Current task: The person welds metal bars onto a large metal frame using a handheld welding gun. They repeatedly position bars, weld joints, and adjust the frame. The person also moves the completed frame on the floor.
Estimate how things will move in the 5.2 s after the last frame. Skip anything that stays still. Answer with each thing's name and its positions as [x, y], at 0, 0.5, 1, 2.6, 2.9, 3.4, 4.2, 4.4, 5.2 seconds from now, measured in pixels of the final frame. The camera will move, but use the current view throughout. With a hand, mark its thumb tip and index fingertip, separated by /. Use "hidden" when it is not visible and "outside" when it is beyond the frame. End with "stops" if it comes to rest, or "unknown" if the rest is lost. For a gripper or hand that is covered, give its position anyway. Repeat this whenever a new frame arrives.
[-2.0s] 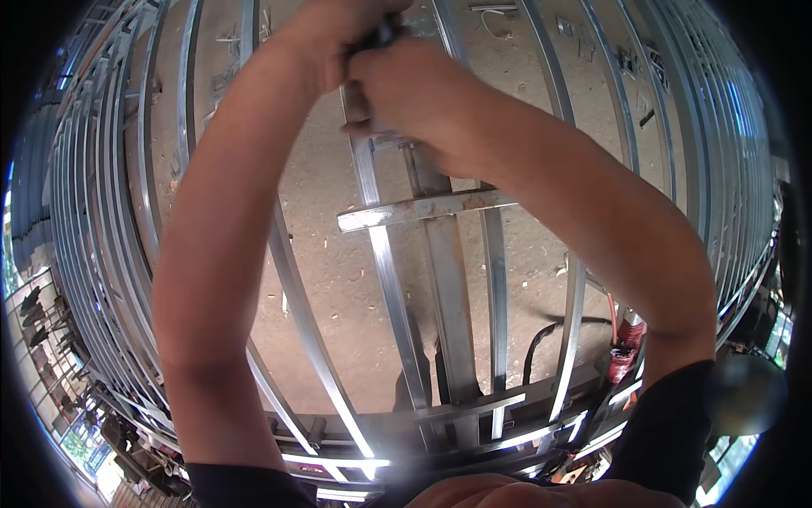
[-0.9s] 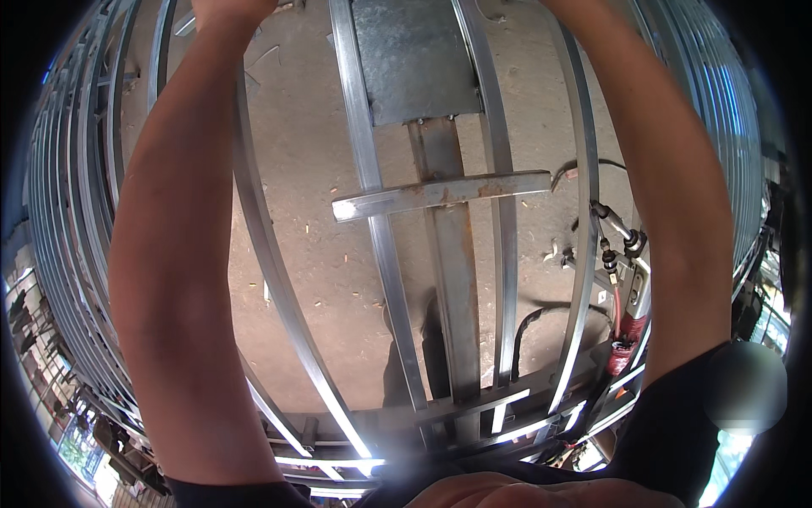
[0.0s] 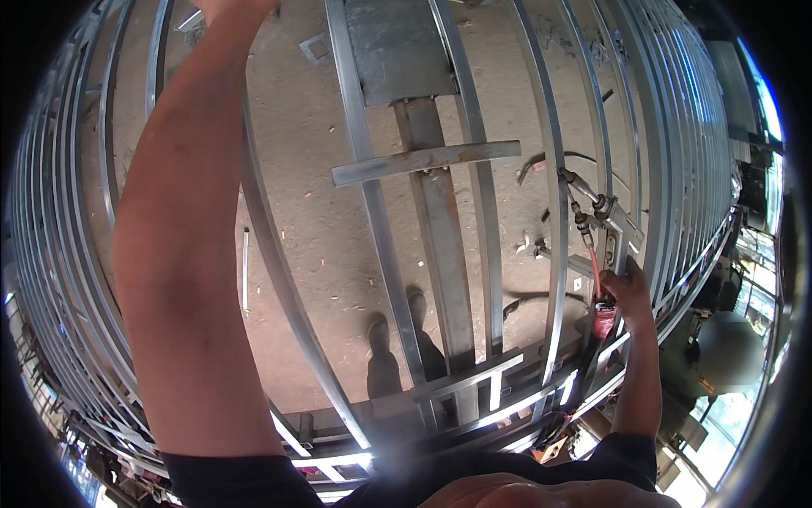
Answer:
handheld welding gun: [617, 239] [698, 369] hidden [493, 191] [484, 195] [493, 202] [544, 214] [501, 197] [475, 192]
right hand: [605, 274]/[608, 266] [687, 410]/[697, 379] [719, 430]/[742, 336] [497, 232]/[523, 216] [497, 229]/[516, 223] [497, 240]/[524, 232] [533, 279]/[572, 256] [510, 232]/[544, 216] [492, 225]/[509, 222]

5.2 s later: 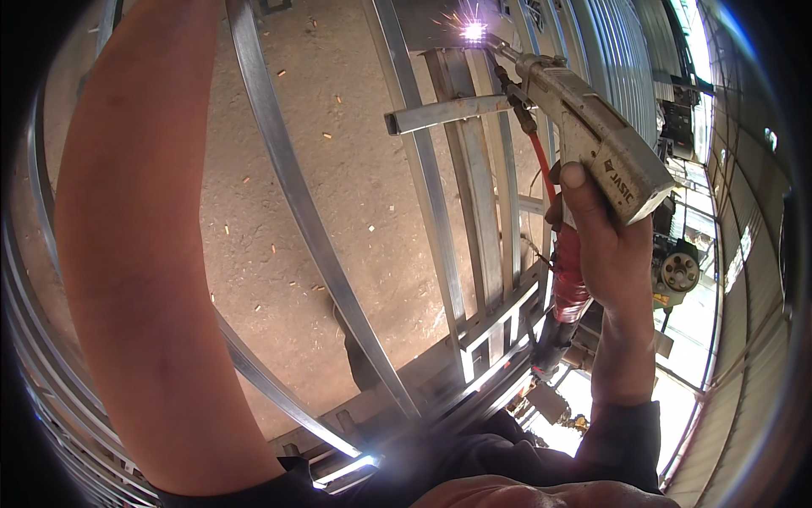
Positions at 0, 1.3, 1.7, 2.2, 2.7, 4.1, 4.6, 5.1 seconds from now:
handheld welding gun: [585, 140] [599, 153] [655, 75] [555, 17] [540, 13] [549, 21] [671, 108] [630, 165]
right hand: [566, 165]/[562, 163] [581, 183]/[579, 181] [660, 64]/[631, 62] [532, 14]/[527, 19] [508, 17]/[512, 35] [516, 24]/[523, 43] [695, 132]/[652, 122] [661, 186]/[621, 185]

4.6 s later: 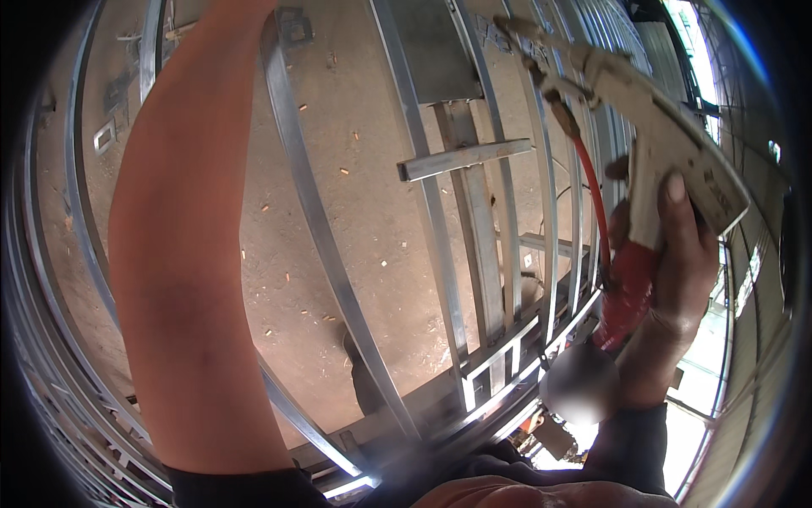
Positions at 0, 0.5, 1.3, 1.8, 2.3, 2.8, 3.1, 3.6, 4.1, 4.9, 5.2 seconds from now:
handheld welding gun: [647, 146] [626, 199] [560, 173] [556, 178] [555, 183] [553, 183] [556, 180] [566, 177] stops
short square metal tube: hidden outside outside outside outside outside outside outside outside [656, 112] [592, 332]
right hand: [667, 167]/[634, 160] [656, 216]/[618, 218] [579, 198]/[564, 197] [566, 218]/[576, 201] [564, 222]/[577, 208] [562, 222]/[575, 200] [572, 220]/[581, 211] [473, 8]/outside outside [644, 208]/[643, 192] [564, 396]/[561, 375]

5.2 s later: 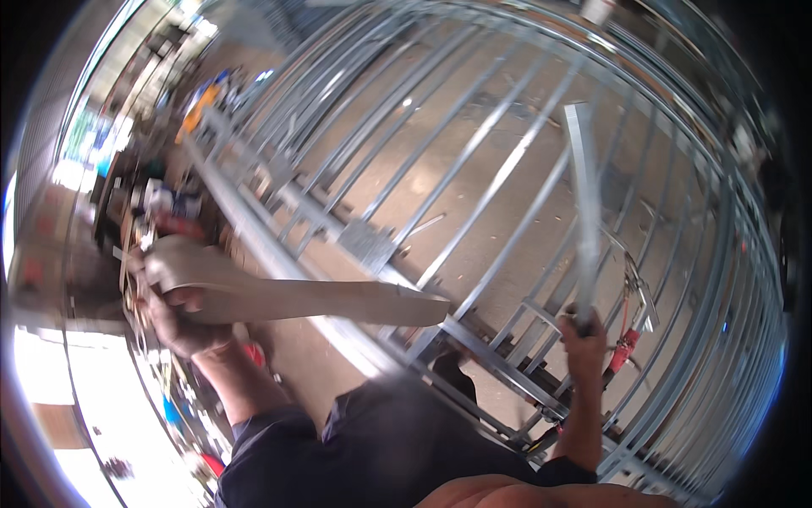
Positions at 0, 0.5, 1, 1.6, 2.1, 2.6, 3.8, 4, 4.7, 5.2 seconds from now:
short square metal tube: [586, 213] [304, 375] [227, 429] [247, 405] [276, 432] hidden hidden hidden hidden hidden
beige fabric strap: [279, 296] [284, 384] [213, 429] hidden hidden hidden hidden hidden hidden hidden
metal jig bar with two crosspieces: [546, 305] [546, 305] [546, 305] [546, 305] [546, 305] [546, 305] [591, 267] [518, 251] [425, 187] [432, 192]
square galvanized metal plate: [365, 244] [365, 244] [365, 244] [365, 244] [365, 244] [365, 244] [365, 244] [360, 253] [291, 274] [295, 251]
left hand: [140, 279]/[138, 246] [256, 412]/[259, 395] [202, 434]/[206, 430] [254, 418]/[252, 414] [269, 434]/[265, 427] [284, 382]/[288, 375] [328, 324]/[324, 315] [363, 272]/[374, 235] [290, 279]/[291, 274] [291, 254]/[292, 252]
right hand: [560, 321]/[566, 311] [350, 420]/[357, 407] [283, 425]/[276, 410] [297, 403]/[297, 388] [319, 426]/[330, 415] [407, 422]/[422, 415] [572, 268]/[602, 269] [502, 252]/[539, 254] [419, 177]/[454, 186] [426, 194]/[451, 191]

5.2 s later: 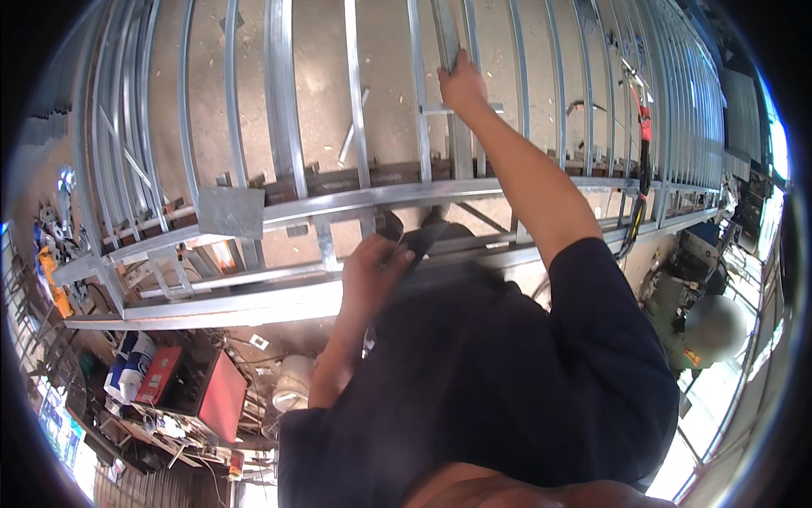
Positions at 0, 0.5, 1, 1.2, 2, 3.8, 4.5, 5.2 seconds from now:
handheld welding gun: [638, 89] [638, 89] [638, 89] [638, 89] [621, 82] [530, 119] [531, 125] [531, 125]
metal jig bar with two crosspieces: [452, 63] [444, 57] [437, 49] stops
square galvanized metal plate: [419, 248] [410, 244] [416, 198] [458, 164] [541, 172] [473, 208] [513, 37] outside
left hand: [407, 255]/[398, 253] [406, 249]/[393, 249] [396, 186]/[388, 175] [438, 156]/[422, 144] [536, 164]/[520, 156] [459, 199]/[452, 180] [463, 27]/[436, 20] outside
right hand: [438, 69]/[462, 52] [434, 74]/[458, 56] [450, 124]/[436, 111] [491, 183]/[469, 171] [621, 139]/[629, 137] [540, 202]/[551, 192] [539, 49]/[527, 46] outside

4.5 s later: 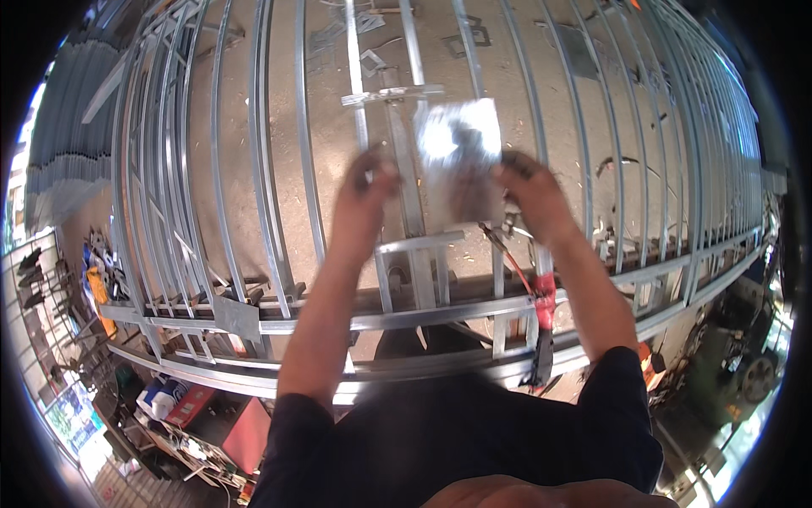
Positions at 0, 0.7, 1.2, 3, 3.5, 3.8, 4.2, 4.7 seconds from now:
square galvanized metal plate: [459, 160] [391, 39] [392, 50] hidden hidden hidden [393, 56] [390, 48]
left hand: [393, 167]/[381, 150] [374, 32]/[377, 34] [376, 33]/[381, 37] unknown
right hand: [495, 166]/[490, 157] [406, 33]/[422, 17] [405, 44]/[403, 44] unknown

